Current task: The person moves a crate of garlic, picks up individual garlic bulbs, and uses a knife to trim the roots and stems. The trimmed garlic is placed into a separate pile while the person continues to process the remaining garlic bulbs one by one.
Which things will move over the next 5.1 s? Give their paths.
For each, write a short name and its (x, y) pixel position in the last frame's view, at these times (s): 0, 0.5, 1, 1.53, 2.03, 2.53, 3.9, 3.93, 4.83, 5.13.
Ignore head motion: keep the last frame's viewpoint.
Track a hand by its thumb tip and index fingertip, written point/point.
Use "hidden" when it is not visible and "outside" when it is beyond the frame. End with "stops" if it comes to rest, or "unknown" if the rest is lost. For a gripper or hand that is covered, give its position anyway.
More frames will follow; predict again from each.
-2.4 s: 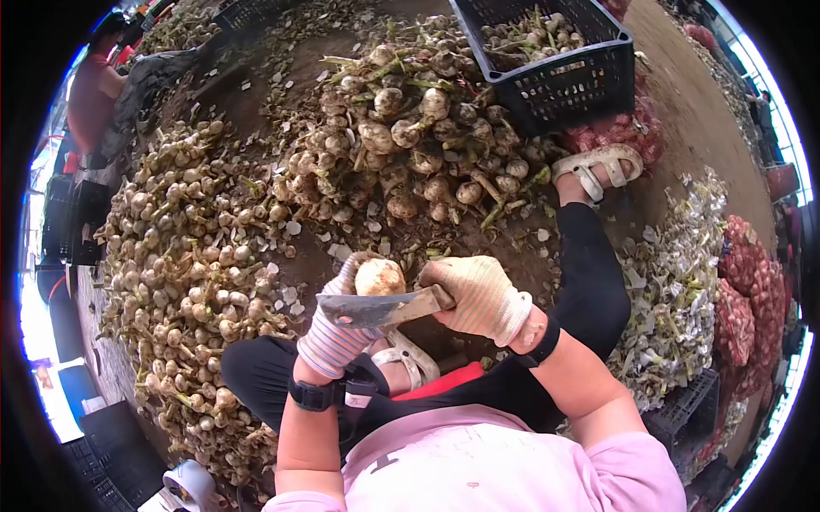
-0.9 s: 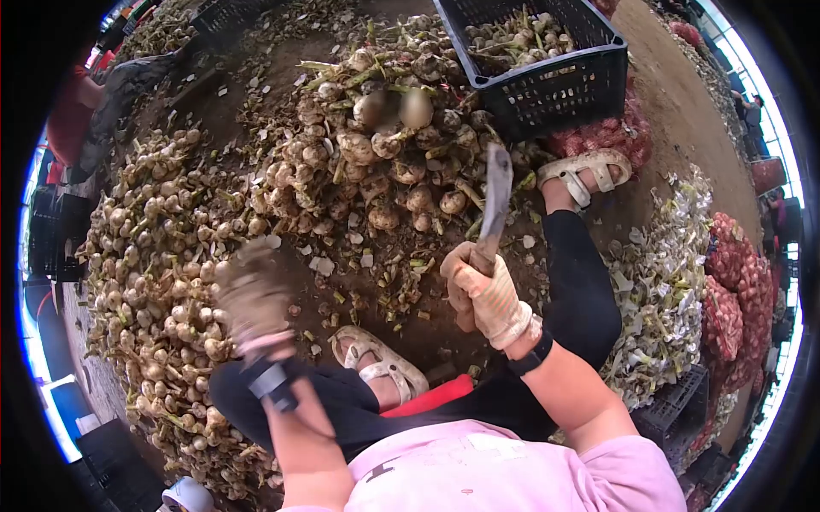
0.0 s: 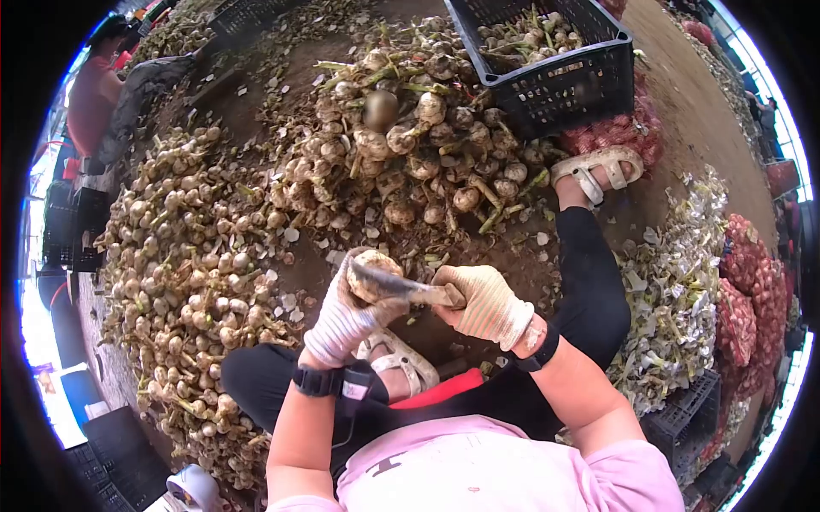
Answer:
curved knife with wooden handle: (410, 288) (418, 334) (474, 267) (435, 285) (468, 214) (468, 204) (396, 306) (396, 317) (421, 329) (452, 245)
garlic bulb: (373, 275) (411, 312) (351, 313) (327, 316) hidden hidden hidden hidden hidden hidden
garlic bulb: hidden hidden hidden hidden hidden (393, 189) (401, 306) (396, 304) (383, 353) (283, 342)
left hand: (405, 305)/(385, 261) (446, 354)/(426, 307) (362, 341)/(350, 281) (285, 295)/(319, 279) (360, 158)/(355, 141) (396, 185)/(395, 164) (415, 338)/(406, 290) (416, 342)/(405, 293) (414, 382)/(393, 336) (289, 353)/(280, 324)
right hand: (437, 304)/(439, 290) (440, 322)/(439, 306) (448, 277)/(454, 275) (419, 301)/(419, 303) (434, 272)/(437, 277) (442, 257)/(444, 261) (437, 319)/(434, 299) (438, 321)/(436, 303) (427, 319)/(426, 309) (443, 271)/(446, 269)

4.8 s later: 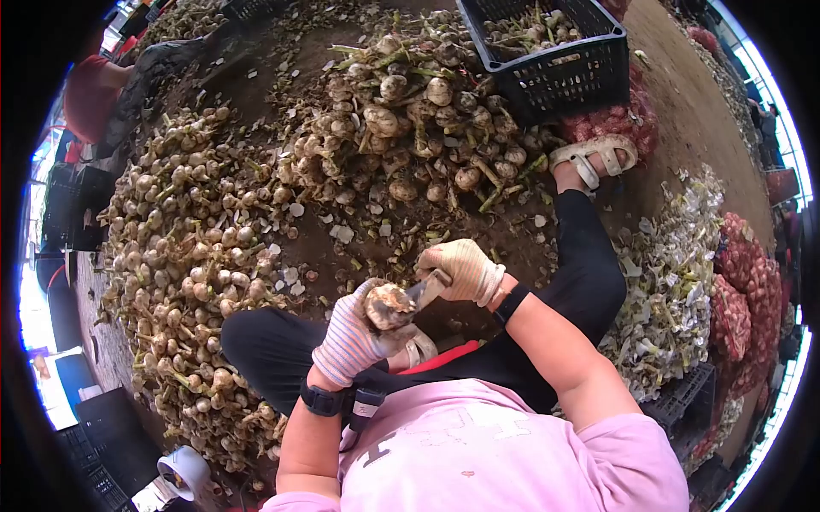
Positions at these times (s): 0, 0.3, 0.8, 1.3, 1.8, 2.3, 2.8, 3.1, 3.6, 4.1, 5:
curved knife with wooden handle: (424, 291) (455, 212) (619, 170) (624, 157) (529, 142) (475, 171) (411, 264) (428, 225) (438, 215) (396, 292) (452, 200)
garlic bulb: (388, 306) (290, 292) hidden hidden hidden hidden hidden hidden hidden hidden hidden
garlic bulb with stem: hidden hidden hidden hidden (446, 200) (409, 218) (405, 208) (400, 230) (386, 244) (388, 264) (340, 257)
left hand: (418, 334)/(398, 291) (297, 300)/(287, 276) (444, 214)/(443, 207) (497, 217)/(486, 217) (442, 262)/(443, 259) (428, 272)/(424, 234) (439, 285)/(437, 253) (422, 283)/(416, 246) (420, 283)/(400, 240) (418, 290)/(407, 261) (331, 277)/(337, 226)
right hand: (430, 282)/(429, 270) (446, 237)/(449, 235) (589, 164)/(581, 176) (599, 160)/(588, 167) (502, 182)/(501, 164) (465, 218)/(462, 211) (450, 275)/(446, 255) (449, 259)/(446, 248) (458, 249)/(457, 235) (447, 292)/(436, 266) (445, 254)/(446, 254)

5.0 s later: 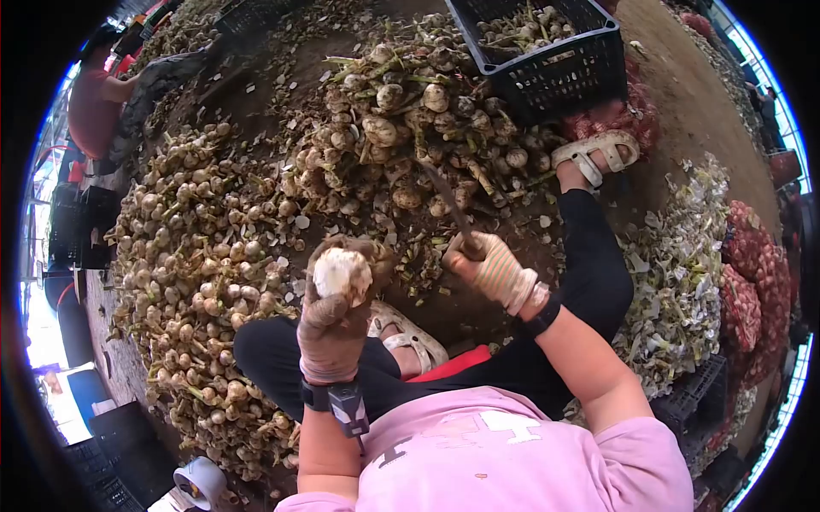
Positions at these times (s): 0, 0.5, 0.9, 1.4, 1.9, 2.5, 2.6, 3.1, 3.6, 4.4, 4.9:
curved knife with wooden handle: (452, 209) (462, 211) (641, 172) (661, 171) (629, 168) (429, 288) (428, 296) (440, 297) (485, 248) (399, 303) (465, 254)
garlic bulb with stem: (342, 274) (179, 304) hidden hidden hidden hidden hidden hidden hidden hidden hidden
garlic bulb with thick green stalk: hidden hidden hidden hidden (487, 193) (417, 281) (411, 292) (380, 309) (416, 318) (401, 338) (403, 372)
left hand: (334, 294)/(338, 242) (222, 293)/(211, 286) (488, 195)/(485, 187) (534, 196)/(534, 188) (492, 202)/(495, 191) (417, 301)/(420, 283) (410, 313)/(412, 299) (383, 328)/(380, 301) (411, 343)/(413, 306) (408, 368)/(404, 336) (407, 371)/(419, 351)
right hand: (448, 263)/(449, 263) (451, 264)/(453, 266) (627, 179)/(604, 183) (657, 180)/(639, 183) (583, 188)/(583, 195) (464, 282)/(463, 264) (461, 284)/(460, 267) (453, 312)/(453, 303) (444, 310)/(443, 287) (436, 335)/(433, 318) (433, 347)/(431, 345)

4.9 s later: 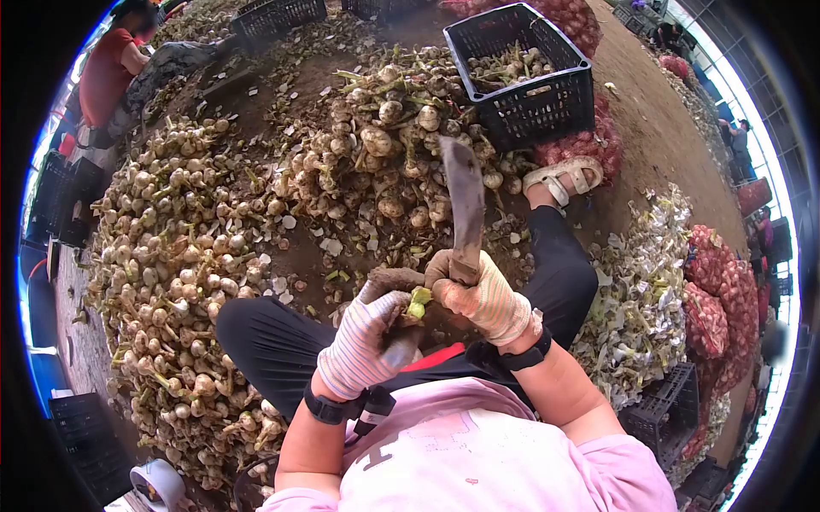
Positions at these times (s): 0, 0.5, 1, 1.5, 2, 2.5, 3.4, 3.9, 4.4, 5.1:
curved knife with wooden handle: (465, 211) (530, 193) (414, 210) (421, 205) (437, 199) (454, 198) (472, 209) (491, 204) (539, 208) (514, 240)
garlic bulb with thick green stalk: (405, 320) (363, 338) (382, 346) (391, 328) (393, 325) (391, 319) (391, 307) (424, 312) (392, 317) (411, 311)
green garlic stalk piece: hidden (376, 285) (403, 301) (403, 297) (405, 291) (406, 289) (411, 290) (408, 277) (504, 226) (414, 258)
left hand: (405, 326)/(420, 301) (363, 331)/(389, 277) (387, 333)/(401, 298) (418, 326)/(414, 302) (416, 306)/(410, 280) (406, 304)/(410, 291) (398, 307)/(397, 290) (434, 313)/(420, 303) (402, 287)/(403, 280) (416, 271)/(404, 263)
right hand: (436, 290)/(432, 291) (481, 254)/(481, 255) (420, 306)/(405, 276) (417, 292)/(409, 269) (415, 282)/(415, 259) (421, 272)/(422, 249) (436, 289)/(442, 261) (434, 280)/(441, 265) (518, 233)/(502, 235) (434, 276)/(450, 265)

